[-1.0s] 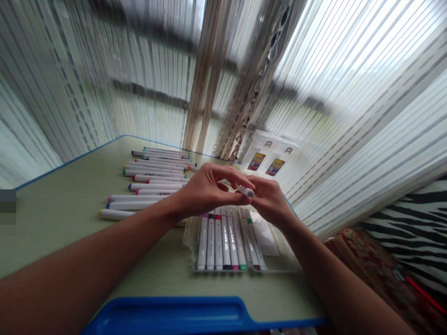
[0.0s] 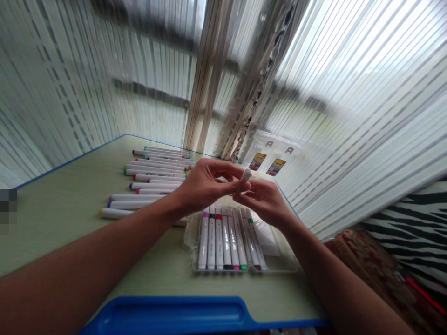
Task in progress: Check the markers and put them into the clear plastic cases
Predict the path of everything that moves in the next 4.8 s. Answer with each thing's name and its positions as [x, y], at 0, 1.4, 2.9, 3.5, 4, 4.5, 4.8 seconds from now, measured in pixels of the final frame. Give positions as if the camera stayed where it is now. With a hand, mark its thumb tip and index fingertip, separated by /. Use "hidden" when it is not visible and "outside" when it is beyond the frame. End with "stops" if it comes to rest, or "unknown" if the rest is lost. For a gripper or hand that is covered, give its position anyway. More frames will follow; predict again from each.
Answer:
white marker with grey ends: [242, 182] [248, 182] [244, 193] [246, 192] [249, 173] [241, 203] [242, 206]
left hand: [254, 189]/[250, 182] [251, 193]/[247, 193] [251, 200]/[253, 193] [251, 198]/[251, 195] [241, 178]/[237, 176] [239, 176]/[238, 182] [240, 178]/[237, 170]
right hand: [234, 201]/[232, 193] [249, 181]/[247, 177] [242, 201]/[241, 189] [244, 200]/[248, 188] [270, 168]/[270, 171] [236, 194]/[234, 193] [238, 193]/[235, 175]

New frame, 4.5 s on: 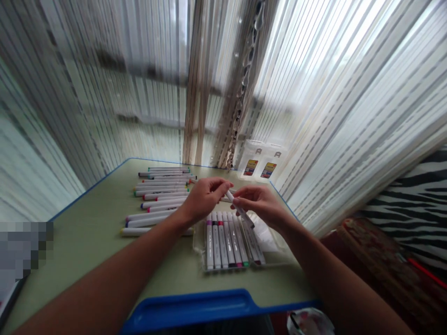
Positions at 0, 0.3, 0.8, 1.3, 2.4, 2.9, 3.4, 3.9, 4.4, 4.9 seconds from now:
white marker with grey ends: [239, 208] [241, 210] [265, 221] [265, 234] hidden hidden hidden [264, 242] stops
left hand: [233, 185]/[234, 190] [234, 187]/[232, 179] [270, 253]/[272, 238] [274, 265]/[272, 256] [270, 259]/[263, 263] [270, 261]/[261, 265] [273, 273]/[261, 261] [214, 182]/[216, 183] [209, 194]/[208, 197] [216, 193]/[215, 194]
right hand: [232, 201]/[232, 201] [234, 200]/[231, 184] [256, 208]/[254, 199] [252, 219]/[251, 210] [253, 222]/[251, 220] [253, 222]/[250, 221] [252, 223]/[249, 217] [244, 191]/[244, 193] [237, 196]/[236, 197] [236, 197]/[234, 197]

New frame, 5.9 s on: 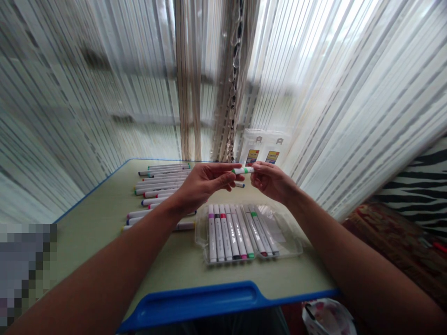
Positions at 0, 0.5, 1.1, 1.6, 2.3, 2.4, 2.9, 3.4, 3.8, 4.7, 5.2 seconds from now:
white marker with green band: [249, 170] [252, 171] [248, 170] [247, 171] [248, 170] [248, 170] [244, 172] [241, 176] [237, 179] [235, 180] [229, 174]
left hand: [238, 178]/[243, 167] [241, 180]/[245, 169] [233, 170]/[237, 170] [235, 174]/[236, 172] [235, 177]/[237, 169] [234, 174]/[236, 169] [233, 176]/[231, 175] [234, 180]/[232, 177] [236, 181]/[234, 181] [233, 176]/[237, 180] [219, 170]/[222, 172]
right hand: [253, 167]/[255, 170] [254, 166]/[256, 171] [252, 168]/[256, 170] [251, 167]/[254, 170] [253, 166]/[255, 169] [252, 165]/[255, 169] [248, 170]/[252, 172] [244, 176]/[248, 176] [241, 182]/[243, 180] [237, 179]/[239, 181] [241, 175]/[240, 173]

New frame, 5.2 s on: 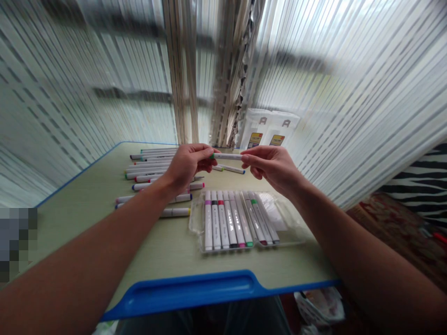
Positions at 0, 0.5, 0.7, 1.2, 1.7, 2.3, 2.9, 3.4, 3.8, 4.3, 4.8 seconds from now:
white marker with green band: [228, 156] [225, 154] [225, 154] [228, 154] [234, 148] [235, 149] [227, 156] [224, 167] [229, 165] [230, 156] [232, 150]
left hand: [216, 153]/[220, 156] [213, 150]/[216, 153] [213, 150]/[216, 153] [221, 151]/[222, 156] [218, 148]/[222, 147] [222, 152]/[223, 150] [228, 159]/[226, 157] [239, 173]/[236, 171] [233, 165]/[235, 166] [218, 150]/[223, 153] [215, 147]/[221, 149]
right hand: [241, 158]/[240, 157] [247, 153]/[240, 153] [247, 153]/[240, 152] [244, 155]/[241, 153] [253, 147]/[252, 147] [254, 146]/[253, 148] [246, 157]/[245, 156] [233, 172]/[236, 172] [236, 168]/[236, 168] [247, 153]/[242, 154] [255, 145]/[248, 148]

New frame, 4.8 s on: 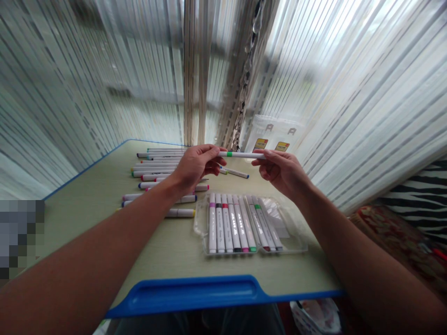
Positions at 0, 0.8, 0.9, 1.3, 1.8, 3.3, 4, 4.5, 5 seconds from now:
white marker with green band: [240, 154] [248, 153] [247, 154] [245, 157] [241, 159] [241, 164] [235, 157] [240, 153] [244, 154]
left hand: [222, 150]/[228, 153] [234, 157]/[236, 151] [233, 157]/[235, 152] [231, 157]/[231, 159] [234, 162]/[229, 162] [228, 159]/[233, 161] [220, 153]/[223, 155] [222, 152]/[230, 151] [225, 154]/[235, 152]
right hand: [263, 150]/[255, 153] [266, 150]/[261, 152] [266, 150]/[261, 151] [265, 150]/[259, 153] [260, 154]/[256, 157] [248, 166]/[245, 166] [257, 159]/[251, 157] [263, 151]/[257, 152] [265, 149]/[262, 152]

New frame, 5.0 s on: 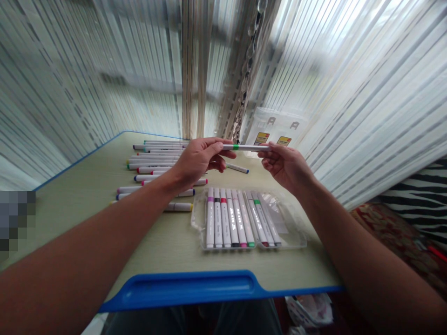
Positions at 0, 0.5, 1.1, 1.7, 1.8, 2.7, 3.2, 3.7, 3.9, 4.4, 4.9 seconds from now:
white marker with green band: [244, 148] [241, 151] [233, 158] [236, 166] [235, 166] [239, 154] [239, 150] [244, 147] [245, 146] [243, 150] [245, 159]
left hand: [225, 147]/[235, 146] [227, 150]/[230, 150] [238, 162]/[234, 161] [246, 170]/[245, 170] [244, 168]/[244, 169] [230, 150]/[229, 156] [222, 146]/[228, 150] [224, 147]/[233, 144] [227, 147]/[235, 144] [228, 150]/[231, 148] [235, 160]/[231, 157]
right hand: [266, 143]/[263, 146] [259, 149]/[257, 153] [250, 160]/[249, 161] [242, 170]/[242, 171] [242, 170]/[242, 170] [259, 152]/[249, 152] [264, 147]/[255, 148] [267, 147]/[258, 146] [267, 147]/[259, 146] [262, 148]/[257, 150] [250, 160]/[246, 158]

